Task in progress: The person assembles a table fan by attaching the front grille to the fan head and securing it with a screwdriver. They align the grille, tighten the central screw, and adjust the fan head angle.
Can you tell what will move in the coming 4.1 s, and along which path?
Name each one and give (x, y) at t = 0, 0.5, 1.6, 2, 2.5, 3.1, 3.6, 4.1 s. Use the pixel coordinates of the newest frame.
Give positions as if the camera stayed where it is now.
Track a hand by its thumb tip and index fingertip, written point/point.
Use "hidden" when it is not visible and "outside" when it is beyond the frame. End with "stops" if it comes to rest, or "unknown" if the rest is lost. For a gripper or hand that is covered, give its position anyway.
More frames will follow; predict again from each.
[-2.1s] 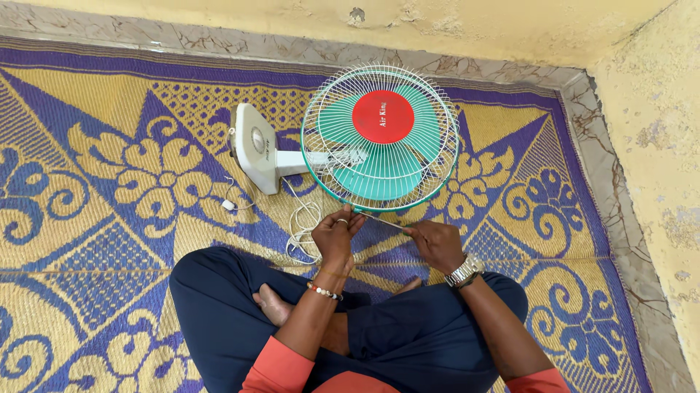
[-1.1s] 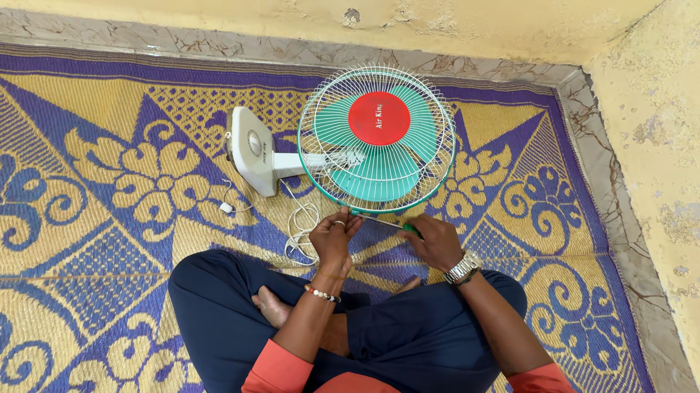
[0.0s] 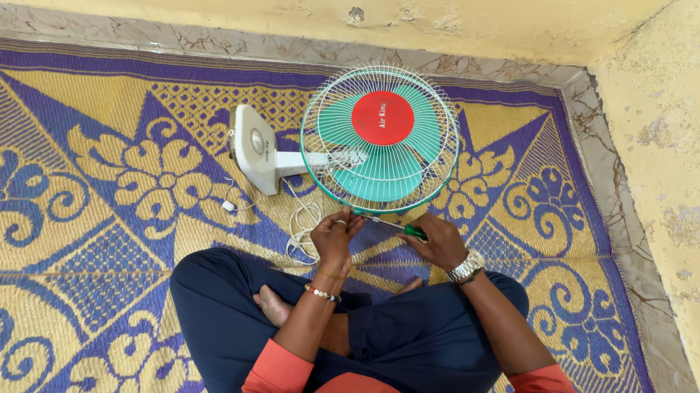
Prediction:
green-handled screwdriver: (407, 229) (408, 228) (405, 232) (394, 235) (399, 234) (402, 237) (401, 235) (404, 232)
right hand: (401, 237)/(413, 227) (399, 236)/(411, 225) (397, 238)/(408, 228) (396, 234)/(403, 245) (395, 240)/(398, 234) (396, 251)/(400, 238) (401, 238)/(399, 236) (397, 237)/(403, 227)

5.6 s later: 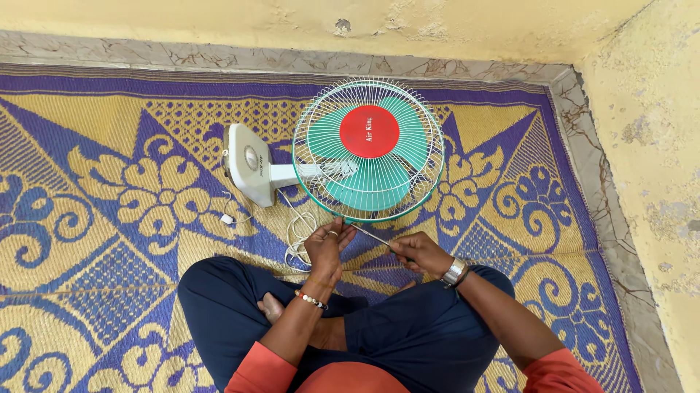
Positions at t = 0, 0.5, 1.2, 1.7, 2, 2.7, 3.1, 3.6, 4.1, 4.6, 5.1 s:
green-handled screwdriver: (389, 245) (424, 242) (441, 209) (455, 188) (455, 186) (455, 183) (454, 180) stops
left hand: (339, 221)/(345, 222) (337, 217)/(343, 219) (317, 201)/(319, 200) (409, 196)/(410, 147) (420, 195)/(440, 150) stops
right hand: (393, 246)/(389, 254) (403, 234)/(408, 237) (424, 197)/(421, 201) (437, 182)/(436, 182) stops

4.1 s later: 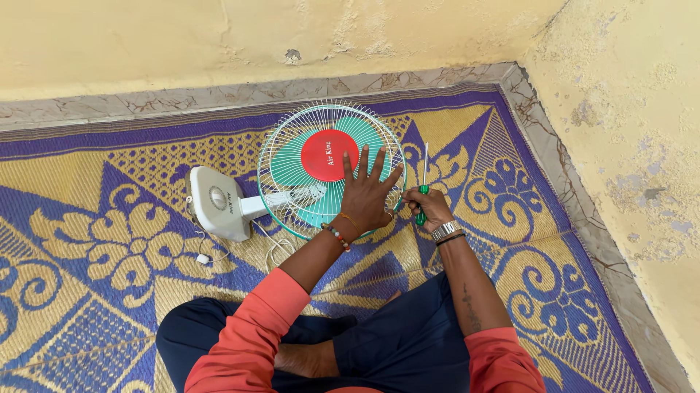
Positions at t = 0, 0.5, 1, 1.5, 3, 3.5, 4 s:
green-handled screwdriver: (423, 190) (423, 189) (421, 187) (423, 182) (436, 185) (383, 273) (369, 265)
left hand: (387, 211)/(401, 166) (385, 211)/(400, 167) (385, 214)/(400, 167) (387, 215)/(400, 169) (393, 205)/(390, 165) (298, 248)/(306, 247) (304, 246)/(310, 246)
right hand: (407, 194)/(405, 194) (407, 194)/(405, 195) (405, 194)/(404, 196) (408, 180)/(406, 183) (423, 190)/(425, 185) (386, 280)/(385, 267) (377, 271)/(376, 260)

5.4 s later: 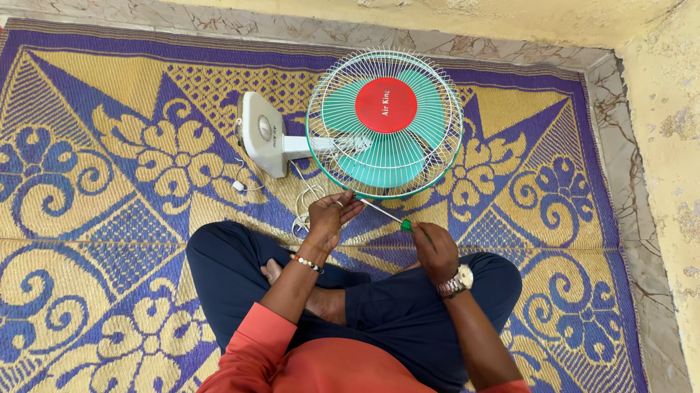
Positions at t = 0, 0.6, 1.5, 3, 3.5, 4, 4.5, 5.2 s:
right hand: (414, 230)/(414, 222) (411, 223)/(413, 214) (403, 231)/(409, 219) (405, 221)/(407, 238) (402, 231)/(409, 218) (405, 220)/(411, 216) (407, 227)/(411, 213) (404, 223)/(409, 224)

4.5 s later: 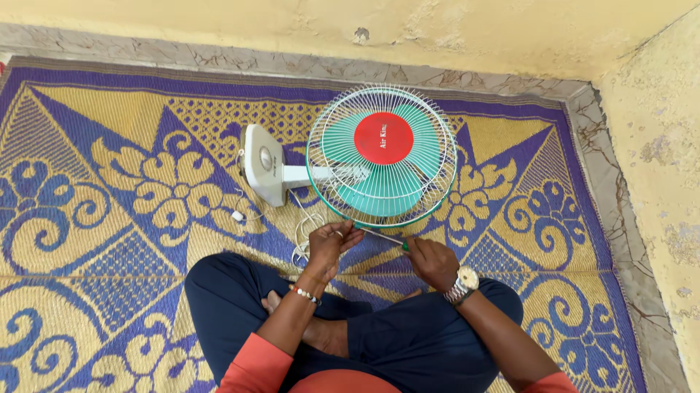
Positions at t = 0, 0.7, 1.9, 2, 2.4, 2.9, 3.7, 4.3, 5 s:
right hand: (405, 251)/(408, 237) (402, 247)/(406, 248) (401, 254)/(410, 236) (404, 251)/(409, 236) (407, 249)/(413, 235) (405, 252)/(410, 239) (397, 260)/(406, 248) (401, 251)/(406, 264) (400, 255)/(407, 244)

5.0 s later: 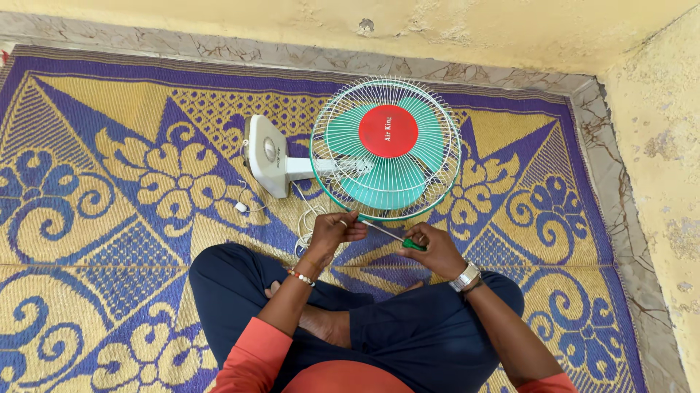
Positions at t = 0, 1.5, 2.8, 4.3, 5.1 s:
green-handled screwdriver: (405, 241) (457, 236) (476, 182) (476, 170) hidden
left hand: (353, 212)/(360, 219) (351, 210)/(357, 221) (326, 154)/(305, 151) (337, 156)/(328, 153) (343, 154)/(324, 151)
right hand: (400, 249)/(407, 238) (441, 243)/(452, 239) (457, 178)/(454, 179) (458, 170)/(457, 174) (458, 155)/(465, 188)

